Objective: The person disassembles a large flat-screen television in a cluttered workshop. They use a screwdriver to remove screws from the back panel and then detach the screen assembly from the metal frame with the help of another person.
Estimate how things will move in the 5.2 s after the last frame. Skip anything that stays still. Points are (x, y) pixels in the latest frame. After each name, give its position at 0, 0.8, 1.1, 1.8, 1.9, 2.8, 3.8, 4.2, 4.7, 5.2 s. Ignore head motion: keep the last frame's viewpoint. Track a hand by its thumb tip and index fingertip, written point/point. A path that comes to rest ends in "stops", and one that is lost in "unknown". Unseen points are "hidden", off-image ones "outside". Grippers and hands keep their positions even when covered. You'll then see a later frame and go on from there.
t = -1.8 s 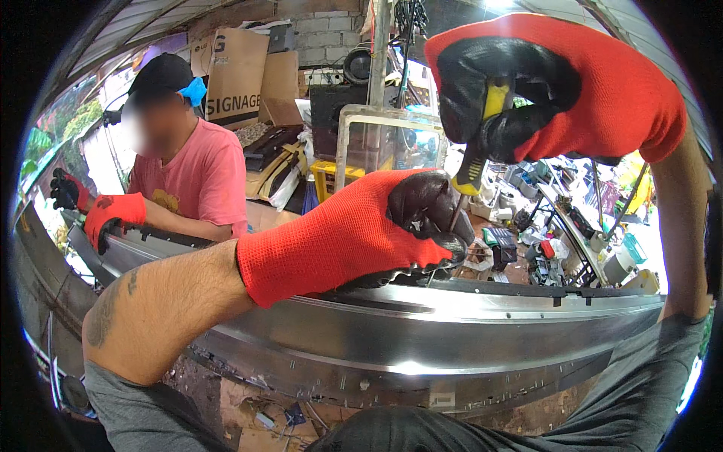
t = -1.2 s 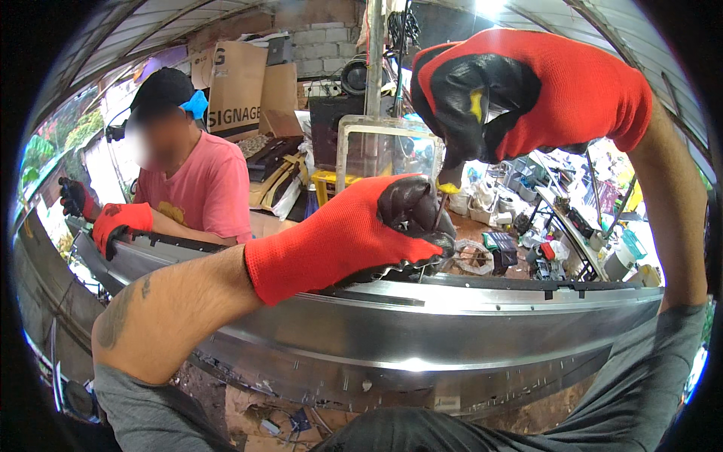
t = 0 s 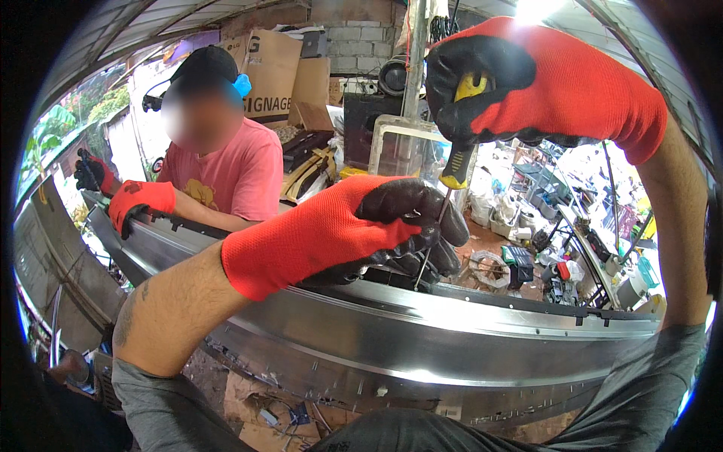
yellow and black screwdriver: (458, 167) (550, 188) (583, 218) (587, 216) (581, 214) (563, 219) (547, 206) (570, 220) (556, 203) (577, 211)
left hand: (422, 243)/(448, 221) (499, 252)/(530, 245) (516, 269)/(542, 267) (520, 264)/(548, 266) (514, 263)/(543, 261) (529, 225)/(536, 208) (532, 230)/(546, 203) (548, 243)/(565, 212) (541, 217)/(554, 199) (556, 246)/(556, 221)
right hand: (482, 128)/(444, 57) (561, 162)/(546, 140) (598, 218)/(580, 176) (608, 199)/(594, 182) (599, 191)/(584, 175) (602, 213)/(582, 178) (570, 188)/(544, 151) (599, 202)/(574, 163) (584, 192)/(553, 155) (605, 189)/(573, 150)

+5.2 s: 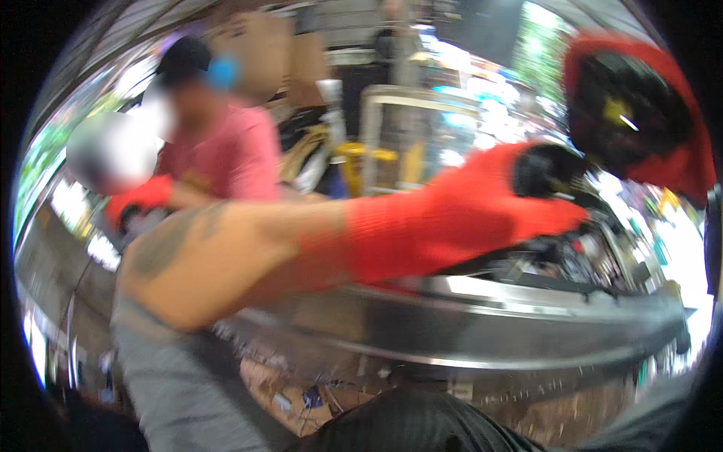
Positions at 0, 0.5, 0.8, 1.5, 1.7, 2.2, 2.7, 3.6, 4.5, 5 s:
yellow and black screwdriver: (596, 181) (581, 189) (573, 168) (587, 166) (579, 188) (580, 179) (577, 173) (566, 179) (583, 176) (567, 173)
left hand: (571, 224)/(570, 191) (563, 229)/(574, 193) (545, 189)/(559, 176) (553, 192)/(563, 171) (552, 194)/(561, 179) (560, 195)/(565, 184) (556, 196)/(559, 182) (555, 202)/(561, 182) (522, 239)/(537, 219) (513, 244)/(530, 225)
right hand: (633, 154)/(588, 101) (603, 134)/(564, 94) (588, 168)/(552, 120) (630, 184)/(595, 137) (635, 187)/(596, 128) (624, 166)/(568, 72) (617, 158)/(573, 88) (592, 136)/(568, 83) (622, 165)/(607, 137) (599, 172)/(573, 116)

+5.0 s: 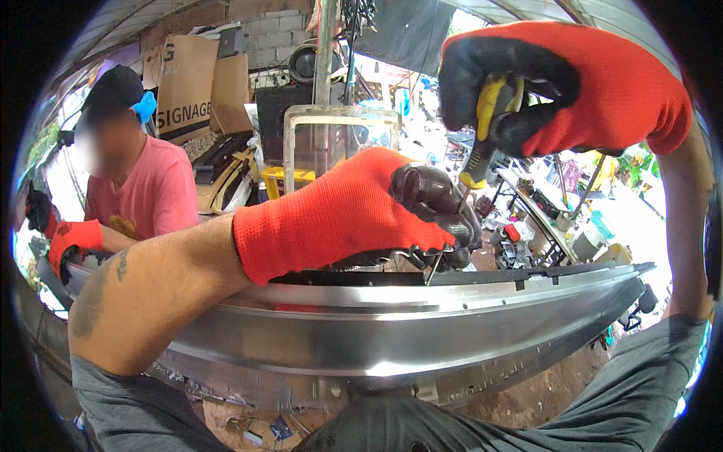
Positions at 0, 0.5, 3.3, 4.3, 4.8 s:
yellow and black screwdriver: (477, 166) (499, 167) hidden (648, 279) (603, 296)
large flat-screen television panel with metal frame: (350, 345) (350, 345) (485, 383) (555, 322) (569, 369)
left hand: (434, 248)/(451, 225) (447, 263)/(477, 232) (426, 265)/(384, 249) (623, 249)/(611, 235) (650, 300)/(642, 291)
right hand: (513, 159)/(479, 107) (514, 149)/(483, 98) (651, 250)/(653, 238) (648, 289)/(647, 282) (606, 297)/(603, 294)

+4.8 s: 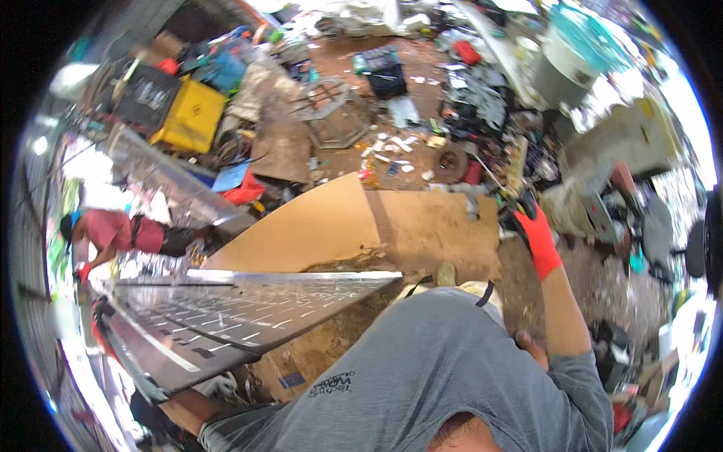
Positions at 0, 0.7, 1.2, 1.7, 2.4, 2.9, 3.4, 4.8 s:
yellow and black screwdriver: (508, 199) (418, 99) (304, 151) (254, 177) (203, 221) (157, 225) (68, 262) (79, 296)
large flat-screen television panel with metal frame: (220, 316) (207, 302) (167, 285) (148, 282) (162, 290) (156, 296) (149, 293) (104, 266)
left hand: (98, 321)/(95, 306) (124, 365)/(119, 351) (121, 344)/(127, 344) (128, 341)/(127, 360) (159, 393)/(171, 420) (159, 377)/(163, 419) (148, 353)/(155, 402) (126, 329)/(116, 367)
right hand: (514, 207)/(514, 193) (423, 102)/(419, 100) (308, 146)/(307, 150) (255, 174)/(256, 178) (205, 217)/(207, 220) (160, 222)/(158, 227) (74, 257)/(70, 260) (82, 289)/(81, 292)

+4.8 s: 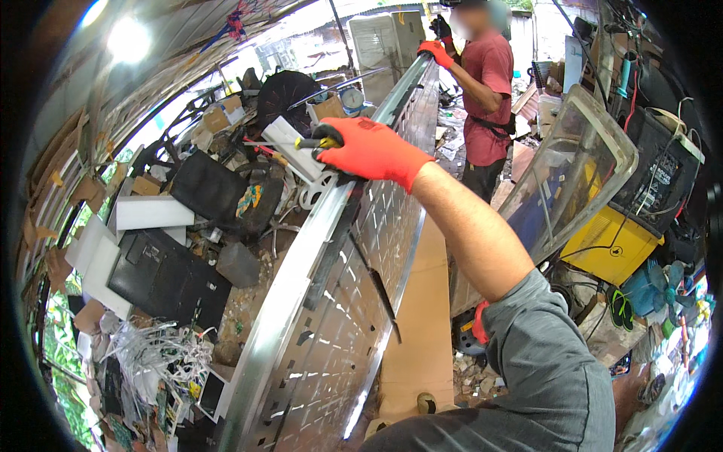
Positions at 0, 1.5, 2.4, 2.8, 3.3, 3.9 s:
yellow and black screwdriver: (310, 144) (362, 132) (456, 77) (503, 37) (478, 49) (469, 60)
large flat-screen television panel with metal frame: (356, 282) (438, 238) (441, 163) (457, 133) stops
right hand: (321, 157)/(325, 137) (379, 163)/(377, 127) (478, 88)/(452, 81) (523, 40)/(506, 26) (488, 42)/(483, 44) (473, 50)/(466, 48)

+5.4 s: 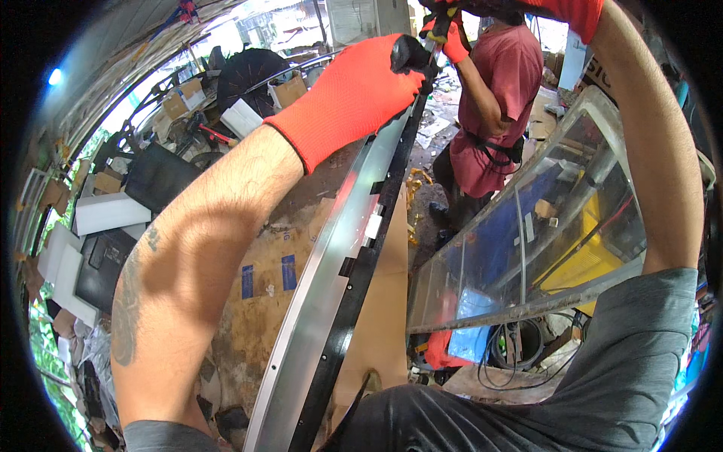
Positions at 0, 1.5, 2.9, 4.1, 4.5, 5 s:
yellow and black screwdriver: (438, 29) (444, 28) (436, 11) (422, 36) (428, 29) (425, 21)
large flat-screen television panel with metal frame: (359, 232) (359, 232) (385, 233) (366, 151) stops
left hand: (419, 79)/(415, 66) (419, 82)/(417, 71) (374, 174)/(359, 128) (400, 74)/(412, 75) stops
right hand: (447, 6)/(449, 9) (463, 18)/(441, 14) (449, 1)/(441, 5) (442, 8)/outside (439, 11)/(425, 8) (433, 1)/(438, 2)

